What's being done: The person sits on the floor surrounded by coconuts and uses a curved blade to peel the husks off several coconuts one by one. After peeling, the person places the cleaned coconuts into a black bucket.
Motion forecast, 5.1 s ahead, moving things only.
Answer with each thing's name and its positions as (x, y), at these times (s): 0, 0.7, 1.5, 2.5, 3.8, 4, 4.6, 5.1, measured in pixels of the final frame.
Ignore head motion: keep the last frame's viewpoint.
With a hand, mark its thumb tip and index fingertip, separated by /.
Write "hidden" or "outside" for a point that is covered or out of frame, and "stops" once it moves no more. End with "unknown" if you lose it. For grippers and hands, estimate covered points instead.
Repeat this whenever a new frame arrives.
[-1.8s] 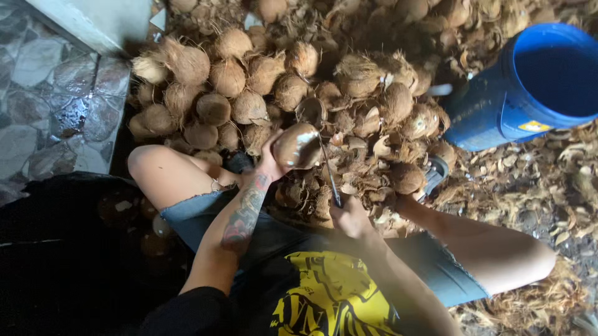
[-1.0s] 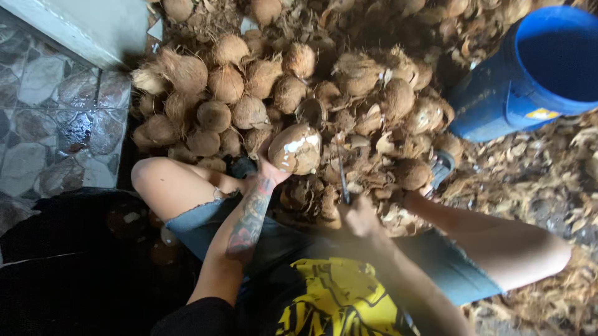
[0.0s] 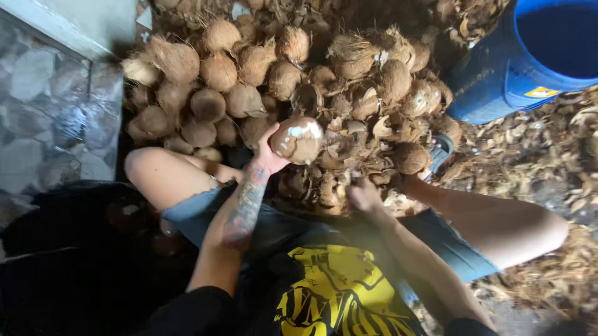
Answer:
shelled brown coconut with white patches: (297, 140) (297, 138) (291, 135) (290, 135) (289, 138) (283, 131) (284, 134) (291, 133)
curved blade with dark handle: (353, 168) (357, 161) (407, 195) (381, 162) (346, 192) (348, 167) (345, 162) (325, 165)
left hand: (281, 125)/(294, 129) (277, 128)/(295, 130) (274, 122)/(294, 128) (267, 122)/(289, 124) (267, 132)/(287, 130) (256, 104)/(279, 101) (263, 119)/(284, 124) (270, 120)/(292, 124)
right hand: (340, 198)/(341, 197) (347, 189)/(348, 198) (341, 209)/(343, 212) (338, 204)/(348, 190) (333, 206)/(334, 206) (337, 201)/(341, 209) (342, 193)/(347, 213) (329, 210)/(335, 214)

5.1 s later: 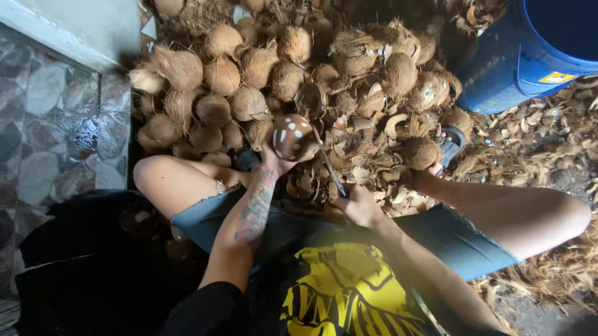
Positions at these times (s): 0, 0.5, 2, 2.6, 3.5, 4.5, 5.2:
curved blade with dark handle: (330, 168) (328, 170) (343, 171) (341, 164) (376, 155) (347, 185) (319, 164)
right hand: (336, 213)/(342, 217) (324, 211)/(327, 217) (336, 203)/(337, 185) (337, 205)/(345, 212) (355, 201)/(348, 205) (345, 204)/(344, 210) (324, 210)/(330, 192)

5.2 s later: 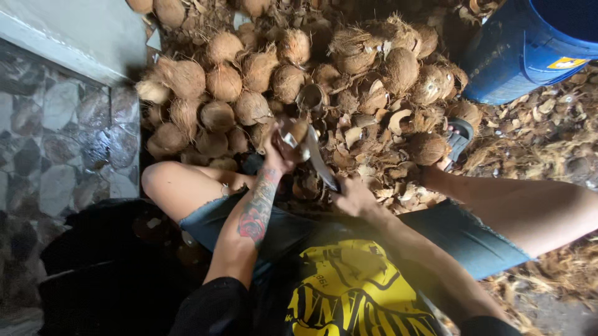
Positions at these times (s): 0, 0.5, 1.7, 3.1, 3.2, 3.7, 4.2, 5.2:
shelled brown coconut with white patches: (292, 140) (290, 142) (286, 144) (58, 264) (89, 263) (157, 234) (151, 233) (151, 233)
curved blade with dark handle: (319, 161) (318, 164) (327, 102) hidden hidden hidden hidden (335, 104)
left hand: (281, 122)/(292, 125) (270, 131)/(288, 127) (263, 127)/(272, 134) (26, 273)/(49, 265) (57, 269)/(77, 268) (119, 246)/(152, 237) (116, 258)/(145, 240) (217, 61)/(236, 73)
right hand: (326, 206)/(332, 188) (333, 213)/(329, 193) (333, 135)/(342, 125) (64, 245)/(67, 242) (93, 249)/(103, 247) (162, 225)/(170, 225) (149, 224)/(151, 220) (419, 57)/(412, 54)

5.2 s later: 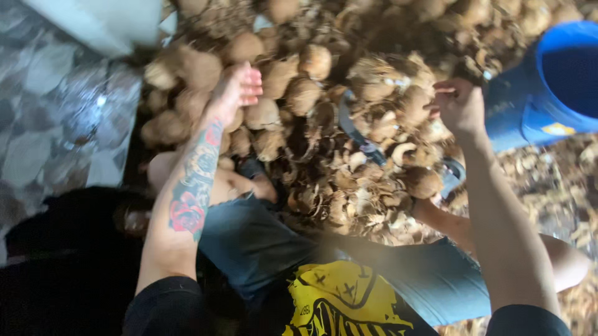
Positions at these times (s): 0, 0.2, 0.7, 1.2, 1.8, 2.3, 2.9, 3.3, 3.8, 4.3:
coconut with shaggy fibrous husk: (372, 80) (372, 80) (364, 79) (364, 75) (366, 80) (390, 78) (342, 130) (327, 162) (330, 166) (330, 159)
left hand: (248, 64)/(262, 79) (288, 84)/(292, 95) (288, 96)/(289, 105) (287, 90)/(286, 96) (281, 94)/(280, 101) (299, 104)/(298, 101) (322, 128)/(334, 124) (334, 178)/(325, 137) (340, 193)/(337, 154) (339, 180)/(333, 141)
right hand: (439, 97)/(433, 93) (439, 118)/(433, 114) (338, 78)/(343, 54) (347, 60)/(357, 51) (349, 93)/(364, 57) (384, 91)/(421, 60) (358, 155)/(378, 128) (345, 170)/(347, 153) (360, 157)/(356, 155) (377, 136)/(367, 137)

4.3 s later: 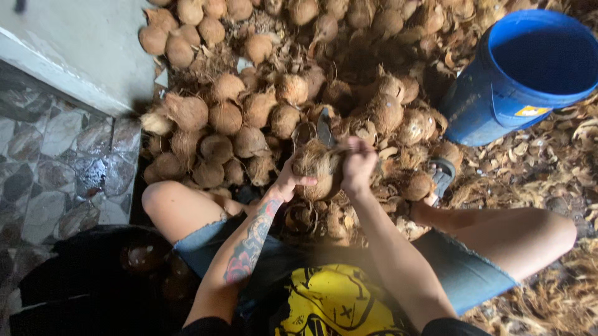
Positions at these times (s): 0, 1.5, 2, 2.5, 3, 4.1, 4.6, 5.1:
coconut with shaggy fibrous husk: (317, 171) (298, 157) (311, 149) (316, 170) (318, 169) (319, 172) (314, 162) (314, 177)
left hand: (322, 186)/(314, 152) (285, 155)/(288, 146) (300, 148)/(309, 146) (320, 196)/(309, 149) (318, 197)/(309, 151) (314, 179)/(314, 137) (299, 165)/(303, 165) (293, 163)/(305, 151)
right hand: (350, 140)/(341, 142) (382, 135)/(377, 142) (335, 149)/(342, 140) (321, 169)/(325, 153) (348, 150)/(343, 151) (357, 133)/(347, 139) (370, 105)/(369, 124) (383, 116)/(372, 143)

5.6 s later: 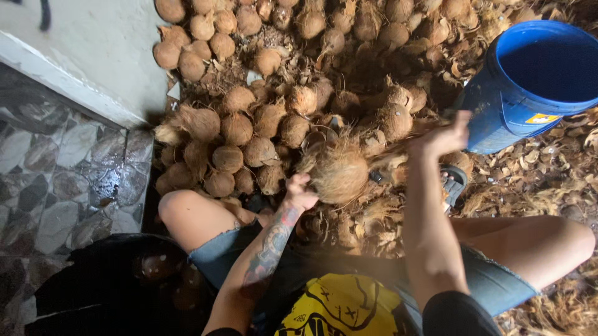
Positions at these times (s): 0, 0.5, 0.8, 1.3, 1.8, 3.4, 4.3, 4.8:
coconut with shaggy fibrous husk: (338, 174) (321, 164) (308, 170) (322, 188) (317, 206) (320, 176) (322, 181) (325, 205)
left hand: (300, 180)/(316, 163) (269, 153)/(302, 142) (283, 160)/(299, 158) (315, 167)/(322, 171) (324, 169)/(336, 175) (313, 162)/(308, 151) (308, 174)/(313, 161) (319, 174)/(327, 166)
right hand: (463, 108)/(449, 116) (352, 146)/(342, 140) (335, 170)/(339, 179) (334, 163)/(333, 167) (320, 168)/(327, 192) (336, 153)/(336, 148) (363, 144)/(364, 152) (326, 181)/(322, 181)

